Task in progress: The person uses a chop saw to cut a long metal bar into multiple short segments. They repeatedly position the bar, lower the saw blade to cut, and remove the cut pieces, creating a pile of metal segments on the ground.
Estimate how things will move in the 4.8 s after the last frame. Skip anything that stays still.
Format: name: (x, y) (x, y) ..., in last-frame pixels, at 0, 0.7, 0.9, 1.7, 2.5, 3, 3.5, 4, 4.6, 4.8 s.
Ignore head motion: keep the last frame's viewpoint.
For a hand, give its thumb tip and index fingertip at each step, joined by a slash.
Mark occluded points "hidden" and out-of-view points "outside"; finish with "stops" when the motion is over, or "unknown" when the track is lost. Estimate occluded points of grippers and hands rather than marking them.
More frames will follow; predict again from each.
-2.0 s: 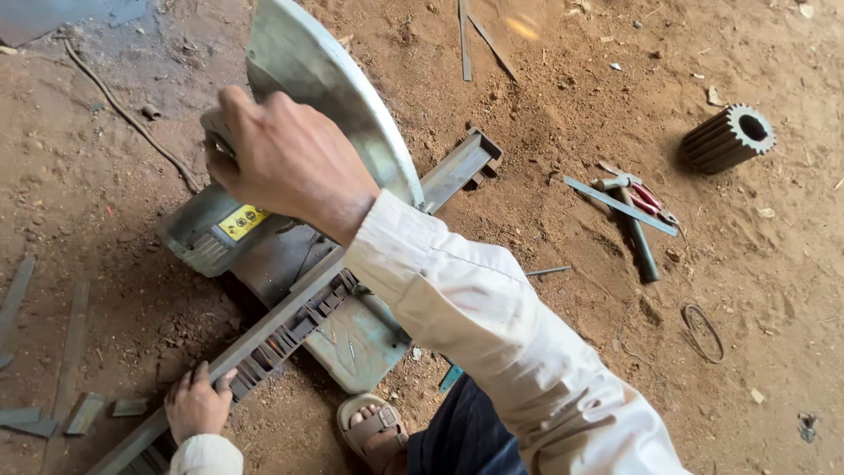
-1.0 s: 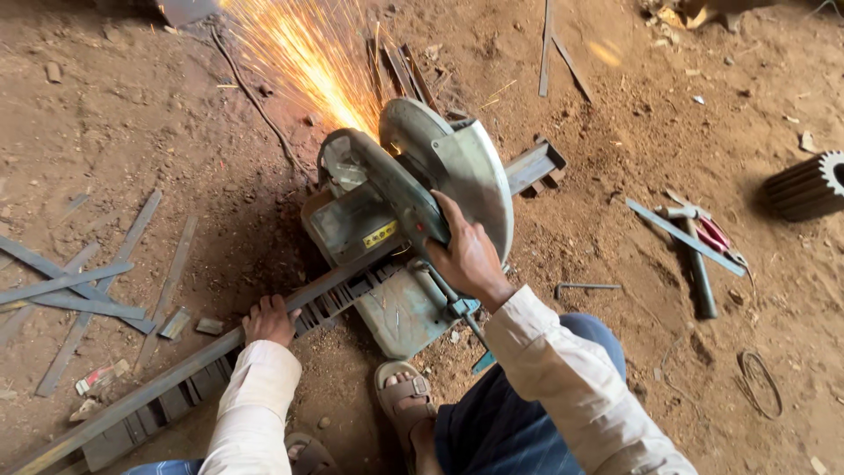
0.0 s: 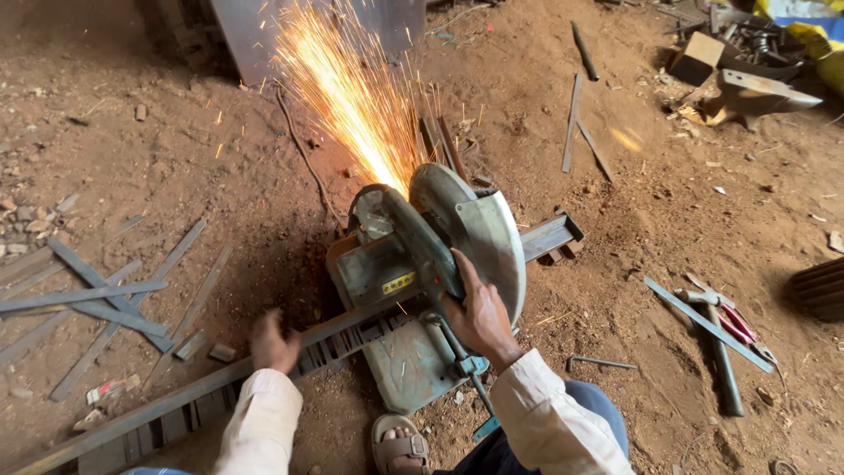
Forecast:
grey-green chop saw: (425, 257) (423, 254) (426, 253) (421, 250) (403, 245) (409, 251) (415, 255) stops
long metal bar: (237, 371) (222, 388) (222, 388) (222, 388) (200, 370) (208, 375) (300, 333) (311, 326) stops
left hand: (297, 316)/(282, 297) (547, 305)/(506, 301) (548, 307)/(518, 298) (540, 288)/(526, 282) (313, 341)/(279, 345) (312, 349)/(277, 346) (314, 343)/(280, 345) (315, 354)/(321, 343) (321, 337)/(281, 348) (321, 336)/(282, 349)

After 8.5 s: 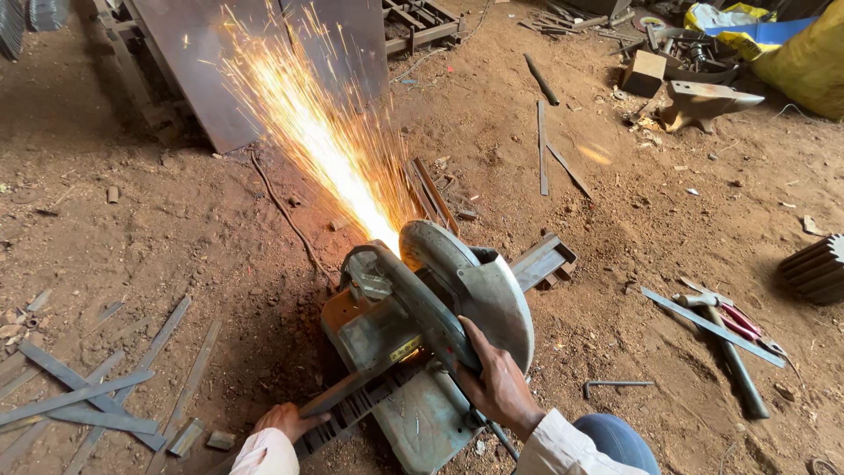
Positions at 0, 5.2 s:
grey-green chop saw: (429, 318) (389, 223)
long metal bar: (316, 405) (354, 375)
left hand: (331, 413)/(296, 427) (338, 375)/(317, 372)
right hand: (459, 367)/(462, 314) (340, 154)/(350, 159)

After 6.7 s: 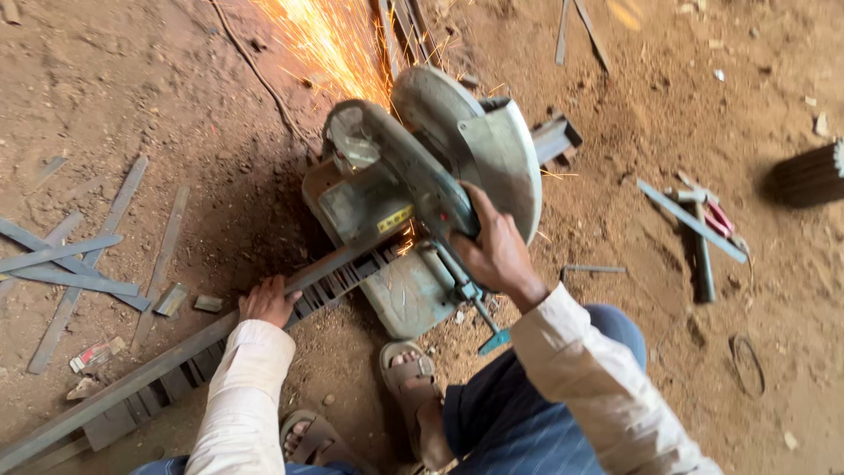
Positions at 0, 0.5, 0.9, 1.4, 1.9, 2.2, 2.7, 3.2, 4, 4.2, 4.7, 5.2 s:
long metal bar: (224, 327) (230, 324) (230, 319) (300, 271) (310, 265) (315, 262) (306, 265) (301, 265) (297, 265) stops
left hand: (302, 286)/(282, 276) (303, 285)/(283, 266) (301, 281)/(279, 261) (307, 270)/(281, 245) (312, 266)/(291, 248) (316, 266)/(294, 244) (307, 269)/(286, 247) (302, 275)/(283, 256) (294, 276)/(275, 260) stops

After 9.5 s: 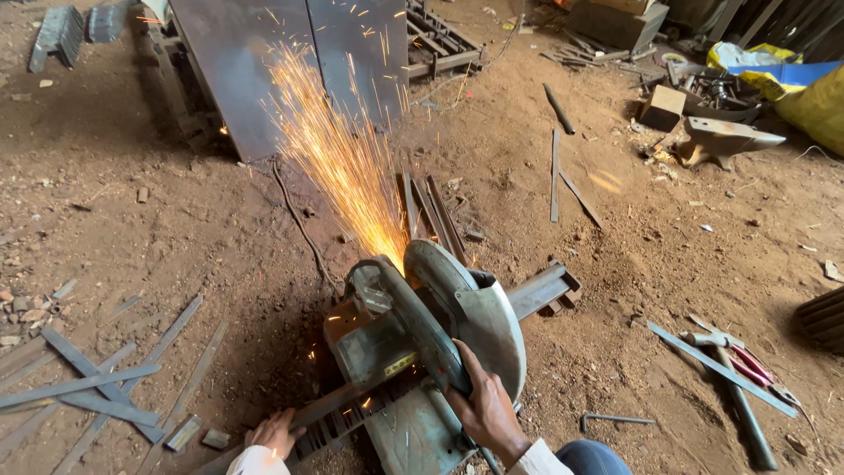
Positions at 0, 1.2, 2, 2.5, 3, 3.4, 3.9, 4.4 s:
grey-green chop saw: (425, 336) hidden hidden (402, 263) (409, 271) (398, 285) (411, 323) (417, 322)
long metal bar: (311, 414) (257, 445) (275, 454) (312, 413) (306, 414) (229, 443) (228, 455) (231, 452)
left hand: (311, 422)/(298, 401) (231, 471)/(206, 461) (316, 445)/(289, 421) (282, 430)/(256, 438) (292, 418)/(271, 425) (292, 404)/(277, 406) (296, 411)/(280, 409) (307, 409)/(286, 404)

